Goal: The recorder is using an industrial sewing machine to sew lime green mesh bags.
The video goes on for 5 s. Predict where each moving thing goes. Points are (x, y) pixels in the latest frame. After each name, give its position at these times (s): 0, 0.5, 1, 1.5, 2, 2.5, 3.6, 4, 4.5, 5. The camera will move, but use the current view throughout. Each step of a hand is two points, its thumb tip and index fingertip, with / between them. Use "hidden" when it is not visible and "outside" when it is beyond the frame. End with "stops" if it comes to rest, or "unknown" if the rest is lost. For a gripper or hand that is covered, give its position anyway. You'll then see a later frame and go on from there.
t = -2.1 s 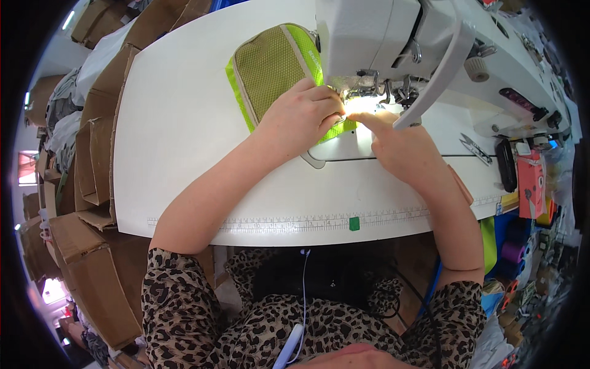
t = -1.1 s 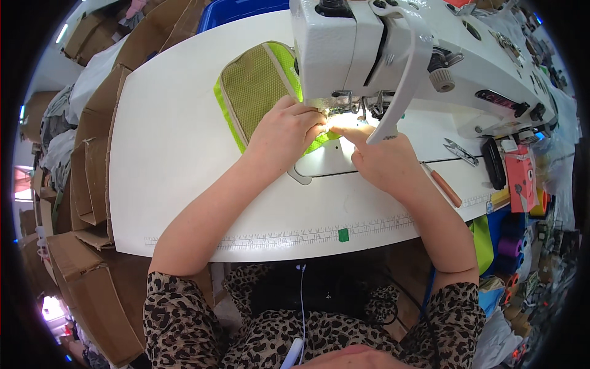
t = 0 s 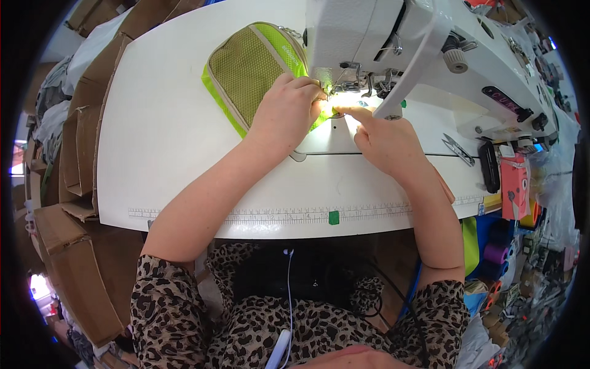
lime green mesh pouch: (263, 85) (263, 101) (260, 102) (259, 105) (258, 109) (257, 109) (263, 121) stops
left hand: (317, 105)/(319, 98) (315, 107)/(315, 96) (308, 122)/(316, 103) (303, 135)/(314, 107) (308, 130)/(313, 107) (314, 124)/(315, 104) (323, 123)/(317, 104) (323, 118)/(317, 99) (320, 120)/(315, 100) (308, 135)/(317, 104)
right hand: (362, 129)/(342, 108) (363, 134)/(339, 113) (356, 134)/(329, 110) (359, 137)/(332, 114) (359, 138)/(334, 114) (358, 138)/(339, 118) (359, 136)/(338, 114) (361, 136)/(339, 115) (355, 137)/(333, 116) (355, 141)/(330, 117)

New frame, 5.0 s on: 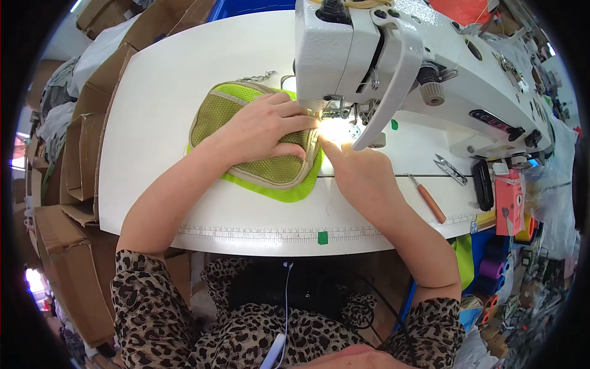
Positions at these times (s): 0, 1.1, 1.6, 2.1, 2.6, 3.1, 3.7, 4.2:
lime green mesh pouch: (256, 140) (260, 151) (257, 149) (265, 147) (264, 147) (265, 150) (263, 148) (256, 143)
left hand: (302, 156)/(312, 126) (304, 156)/(307, 128) (306, 149)/(303, 128) (306, 143)/(304, 123) (302, 154)/(309, 143) (311, 152)/(312, 144) (316, 145)/(312, 136) (313, 140)/(307, 131)
right hand: (348, 162)/(324, 138) (346, 166)/(325, 142) (347, 168)/(325, 144) (350, 164)/(332, 141) (353, 167)/(330, 150) (354, 167)/(333, 152) (347, 163)/(341, 154) (345, 162)/(327, 140)

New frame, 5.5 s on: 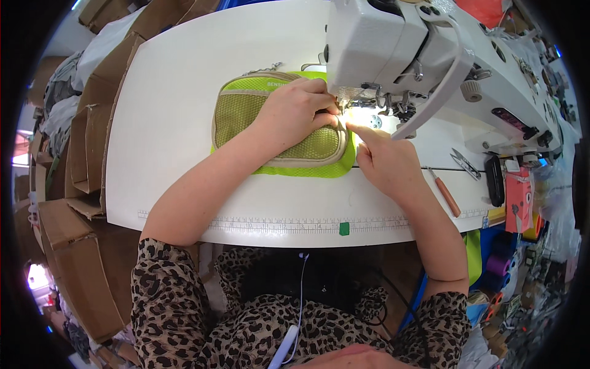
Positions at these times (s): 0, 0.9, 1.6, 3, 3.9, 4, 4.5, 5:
lime green mesh pouch: (283, 123) (286, 118) (248, 200) (289, 259) (281, 265) (281, 265) (281, 264) (297, 249)
left hand: (334, 122)/(330, 113) (335, 117)/(332, 107) (290, 210)/(293, 201) (303, 266)/(303, 253) (311, 249)/(314, 247) (311, 250)/(314, 247) (310, 251)/(313, 248) (305, 249)/(309, 239)
right hand: (364, 148)/(355, 131) (366, 143)/(359, 131) (338, 186)/(336, 164) (328, 249)/(328, 248) (334, 260)/(327, 262) (335, 261)/(329, 264) (325, 260)/(325, 259) (321, 254)/(322, 256)

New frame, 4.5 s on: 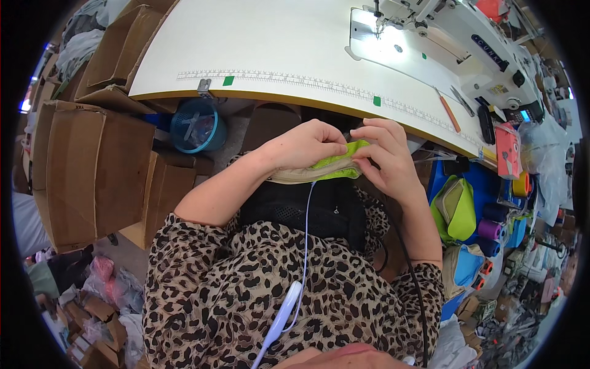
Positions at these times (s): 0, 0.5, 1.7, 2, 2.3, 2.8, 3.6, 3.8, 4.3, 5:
lime green mesh pouch: (315, 166) (331, 151) (312, 146) (316, 143) (314, 148) (316, 147) (310, 147) stops
metal thread snips: (463, 101) (463, 101) (378, 136) (367, 135) (362, 139) stops
left hand: (346, 150)/(345, 154) (339, 152)/(341, 146) (335, 132)/(336, 136) (339, 130)/(340, 134) (337, 132)/(339, 138) (338, 131)/(339, 138) (336, 132)/(335, 134) (335, 132)/(332, 134) (342, 132)/(337, 133) (343, 131)/(337, 132)
right hand: (360, 160)/(363, 154) (354, 157)/(358, 154) (381, 142)/(390, 129) (356, 144)/(374, 134) (352, 145)/(371, 135) (348, 145)/(370, 138) (350, 151)/(365, 141) (347, 149)/(363, 141) stops

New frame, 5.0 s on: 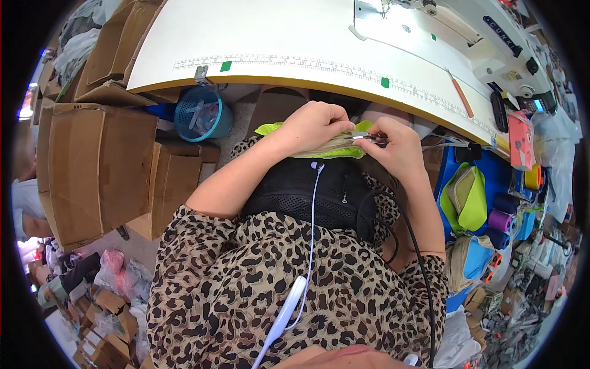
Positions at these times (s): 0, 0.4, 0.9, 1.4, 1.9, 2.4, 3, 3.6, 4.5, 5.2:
lime green mesh pouch: (316, 143) (315, 143) (317, 143) (319, 142) (321, 138) (322, 131) (325, 125) (323, 128) (322, 129) (336, 122)
metal thread snips: (369, 137) (366, 138) (364, 139) (375, 139) (366, 146) (462, 126) (413, 125) (392, 125) (383, 115) (384, 120)
right hand: (358, 144)/(376, 137) (355, 144)/(370, 135) (352, 144)/(369, 137) (357, 142)/(361, 126) (361, 130)/(360, 115) (441, 121)/(435, 124) (390, 116)/(393, 118) (369, 125)/(367, 111) (366, 116)/(362, 123) (365, 119)/(366, 120)

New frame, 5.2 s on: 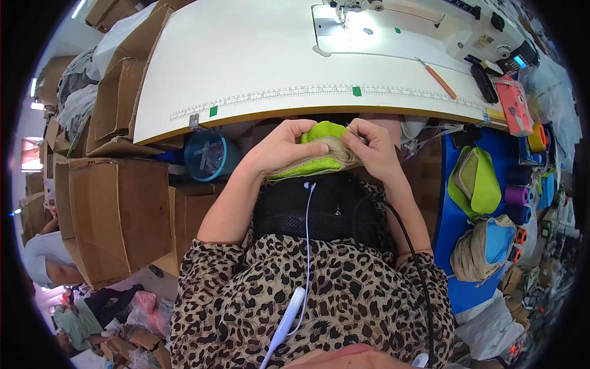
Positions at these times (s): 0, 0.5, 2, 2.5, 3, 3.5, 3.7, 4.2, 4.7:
lime green mesh pouch: (313, 151) (314, 150) (313, 149) (317, 139) (308, 142) (304, 145) (322, 146) (330, 156) (328, 109)
metal thread snips: (360, 136) (361, 151) (356, 138) (364, 156) (373, 176) (362, 176) (377, 181) (392, 200) (403, 121)
left hand: (329, 149)/(333, 140) (331, 146)/(338, 137) (327, 142)/(339, 131) (305, 134)/(320, 121) (300, 174)/(301, 170) (313, 178)/(311, 176) (304, 161)/(301, 156) (305, 176)/(288, 164) (280, 135)/(278, 113)
right hand: (341, 140)/(343, 141) (357, 148)/(349, 133) (350, 144)/(357, 135) (372, 130)/(382, 109) (366, 149)/(369, 150) (353, 159)/(348, 147) (369, 156)/(367, 149) (378, 171)/(381, 167) (388, 121)/(391, 122)

